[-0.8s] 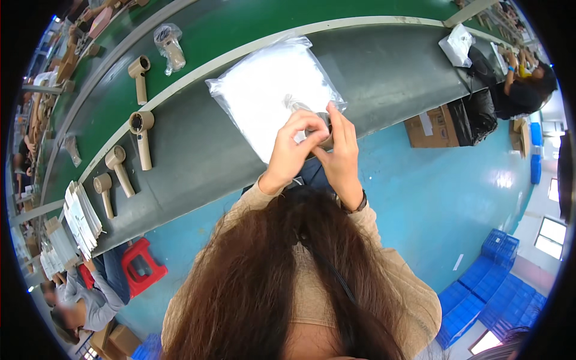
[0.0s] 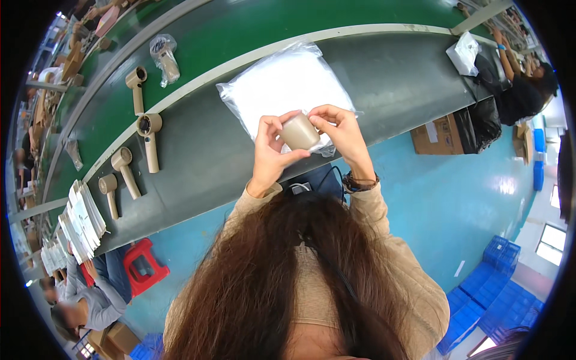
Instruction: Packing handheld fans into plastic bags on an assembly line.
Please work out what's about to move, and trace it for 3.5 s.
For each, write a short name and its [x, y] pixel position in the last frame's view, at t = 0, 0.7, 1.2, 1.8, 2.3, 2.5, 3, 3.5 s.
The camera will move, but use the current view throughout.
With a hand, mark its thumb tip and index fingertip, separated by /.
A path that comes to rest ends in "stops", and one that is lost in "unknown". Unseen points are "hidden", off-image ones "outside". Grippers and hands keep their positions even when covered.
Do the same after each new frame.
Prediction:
beige handheld fan in a clear plastic bag: [301, 131] [298, 118] [305, 126] [284, 116] [274, 114] [267, 131] [275, 121] [247, 138]
left hand: [306, 144]/[285, 126] [308, 128]/[294, 105] [310, 129]/[299, 107] [263, 107]/[264, 93] [251, 141]/[237, 140] [242, 158]/[224, 152] [247, 135]/[233, 123] [210, 131]/[190, 98]
right hand: [313, 117]/[309, 116] [317, 121]/[324, 113] [321, 133]/[327, 122] [312, 129]/[314, 106] [293, 140]/[307, 117] [289, 155]/[300, 134] [312, 138]/[311, 122] [275, 152]/[267, 129]

